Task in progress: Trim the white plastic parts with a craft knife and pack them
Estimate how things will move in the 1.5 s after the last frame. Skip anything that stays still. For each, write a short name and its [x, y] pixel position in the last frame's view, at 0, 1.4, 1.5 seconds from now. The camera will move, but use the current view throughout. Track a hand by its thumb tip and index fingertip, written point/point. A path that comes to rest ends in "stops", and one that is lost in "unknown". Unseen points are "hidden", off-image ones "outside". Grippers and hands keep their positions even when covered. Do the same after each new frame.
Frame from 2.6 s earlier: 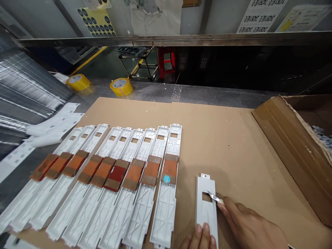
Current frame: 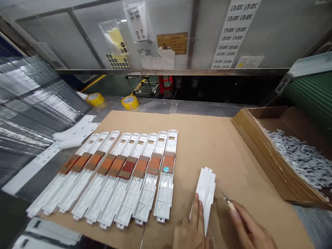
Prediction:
craft knife: [230, 204] [206, 196] [206, 196]
right hand: [235, 213]/[229, 204] [211, 200]/[213, 207] [211, 200]/[213, 208]

